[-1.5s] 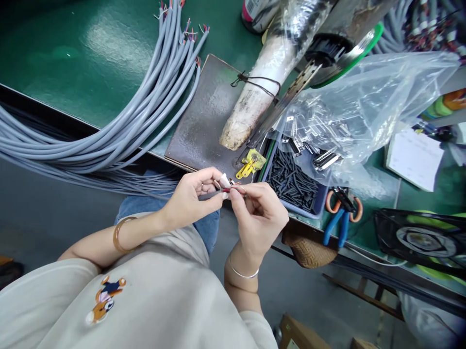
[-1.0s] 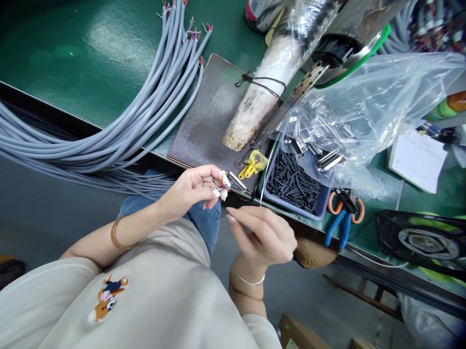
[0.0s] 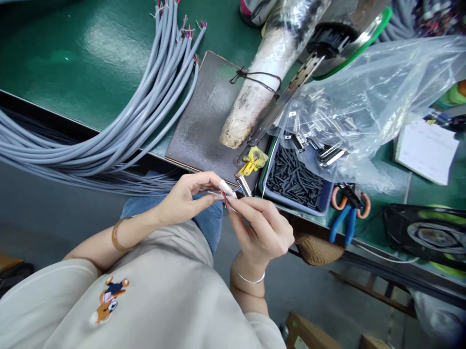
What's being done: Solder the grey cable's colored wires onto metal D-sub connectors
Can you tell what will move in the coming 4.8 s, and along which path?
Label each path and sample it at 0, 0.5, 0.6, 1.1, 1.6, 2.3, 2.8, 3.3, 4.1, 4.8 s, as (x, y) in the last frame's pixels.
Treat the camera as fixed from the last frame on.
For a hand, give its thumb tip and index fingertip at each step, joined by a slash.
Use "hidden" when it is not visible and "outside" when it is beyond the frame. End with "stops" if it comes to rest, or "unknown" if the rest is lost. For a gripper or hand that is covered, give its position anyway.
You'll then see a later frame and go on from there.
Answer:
metal D-sub connector: (244, 186) (237, 191) (235, 190) (238, 185) (218, 195) (237, 172) (239, 163) (239, 162) (238, 162) (235, 163)
grey cable with colored wires: (210, 193) (210, 197) (210, 196) (209, 184) (191, 192) (210, 181) (212, 174) stops
thin silver solder wire: hidden hidden hidden hidden (255, 186) (266, 151) (268, 143) (265, 143) stops
left hand: (226, 196)/(230, 195) (233, 210)/(227, 197) (238, 212)/(225, 196) (238, 195)/(218, 185) (199, 200)/(187, 195) (234, 180)/(219, 180) (230, 169)/(222, 173) stops
right hand: (230, 204)/(227, 199) (234, 201)/(231, 198) (234, 200)/(232, 199) (263, 200)/(274, 199) (220, 213)/(222, 220) (238, 188)/(239, 191) (239, 178)/(241, 184) (237, 177)/(238, 184) (237, 174)/(240, 181) (231, 178)/(234, 184)

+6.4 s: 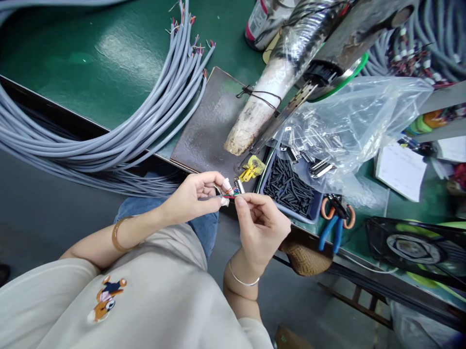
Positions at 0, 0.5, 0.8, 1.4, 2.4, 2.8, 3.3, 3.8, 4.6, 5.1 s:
metal D-sub connector: (240, 187) (240, 191) (240, 191) (234, 202) (231, 190) (228, 184) (234, 174) (237, 166) stops
grey cable with colored wires: (208, 197) (209, 199) (207, 197) (207, 196) (205, 184) (200, 184) (209, 184) (212, 175) stops
thin silver solder wire: (267, 179) (270, 180) (262, 195) (267, 191) (275, 186) (264, 181) (268, 168) (271, 155) (271, 154) (268, 151)
left hand: (229, 206)/(229, 194) (228, 205)/(229, 197) (223, 201)/(228, 200) (228, 201)/(225, 199) (223, 187)/(212, 186) (214, 182)/(208, 181) (235, 185)/(222, 183) (230, 172)/(224, 174) (234, 173)/(226, 175) (234, 168)/(227, 171)
right hand: (236, 198)/(234, 201) (239, 199)/(238, 191) (219, 211)/(217, 201) (238, 203)/(239, 192) (232, 204)/(239, 199) (232, 206)/(236, 211) (235, 189)/(237, 191) (239, 179)/(242, 182) (239, 179)/(241, 183) (238, 176)/(240, 178)

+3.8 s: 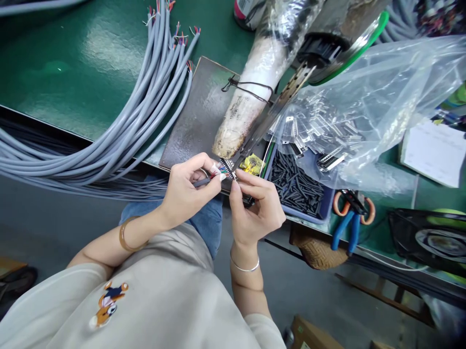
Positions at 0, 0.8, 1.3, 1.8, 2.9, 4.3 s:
metal D-sub connector: (229, 170) (229, 171) (228, 168) (231, 168) (236, 207) (231, 171)
grey cable with colored wires: (202, 181) (202, 183) (201, 179) (203, 179) (199, 209) (202, 180)
thin silver solder wire: (265, 155) (265, 154) (262, 151) (257, 151) (259, 167) (258, 152)
left hand: (221, 177)/(214, 180) (225, 178)/(217, 180) (225, 173)/(217, 177) (226, 174)/(218, 178) (222, 215)/(220, 217) (222, 177)/(215, 180)
right hand: (232, 183)/(235, 188) (232, 183)/(233, 189) (230, 180)/(232, 183) (228, 179)/(232, 182) (243, 191)/(243, 196) (233, 186)/(236, 189)

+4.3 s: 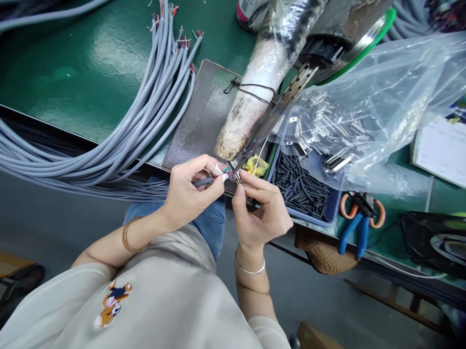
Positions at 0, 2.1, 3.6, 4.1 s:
metal D-sub connector: (234, 173) (237, 192) stops
grey cable with colored wires: (205, 181) (204, 199) stops
thin silver solder wire: (261, 153) hidden (268, 175) (261, 173)
left hand: (224, 179)/(218, 181) (221, 208)/(222, 186) (222, 205)/(223, 203) (221, 204)/(225, 206)

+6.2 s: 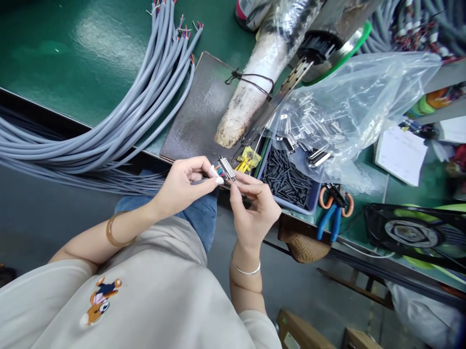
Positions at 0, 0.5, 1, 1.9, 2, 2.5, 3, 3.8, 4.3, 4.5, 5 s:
metal D-sub connector: (226, 169) (231, 158) (235, 157) (234, 157) (234, 159) (232, 160) (230, 168) (235, 158) (227, 158) (227, 158) (234, 157)
grey cable with colored wires: (200, 180) (206, 168) (205, 167) (204, 166) (204, 165) (205, 167) (204, 165) (204, 166) (204, 161) (203, 163) (204, 166)
thin silver solder wire: (256, 148) (257, 142) (254, 144) hidden hidden hidden (269, 157) hidden hidden hidden hidden
left hand: (224, 183)/(212, 181) (228, 166)/(215, 167) (226, 164)/(216, 167) (228, 163)/(217, 166) (228, 164)/(217, 166) (228, 166)/(218, 168) (239, 171)/(218, 170) (229, 164)/(221, 163) (232, 163)/(215, 161) (233, 167)/(216, 163) (227, 164)/(218, 164)
right hand: (232, 188)/(234, 188) (237, 175)/(240, 180) (235, 172)/(238, 175) (232, 167)/(235, 170) (232, 169)/(235, 172) (230, 171)/(236, 174) (259, 179)/(268, 175) (233, 171)/(236, 174) (233, 171)/(235, 174) stops

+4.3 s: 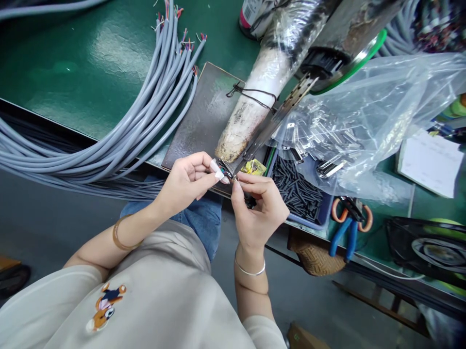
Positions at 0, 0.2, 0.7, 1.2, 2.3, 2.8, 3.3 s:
metal D-sub connector: (228, 172) (229, 171) (235, 171) (231, 172) (227, 189) (229, 194) (224, 198)
grey cable with colored wires: (205, 174) (204, 177) (204, 180) (203, 181) (201, 183) (200, 204) (195, 207)
left hand: (233, 178)/(216, 175) (234, 181)/(217, 176) (228, 178)/(219, 178) (227, 181)/(216, 180) (230, 186)/(219, 186) (222, 205)/(221, 205) (214, 208)/(216, 209)
right hand: (235, 184)/(236, 188) (234, 183)/(236, 189) (234, 181)/(236, 187) (231, 185)/(234, 194) (236, 189)/(239, 195) (258, 204)/(261, 208) unknown

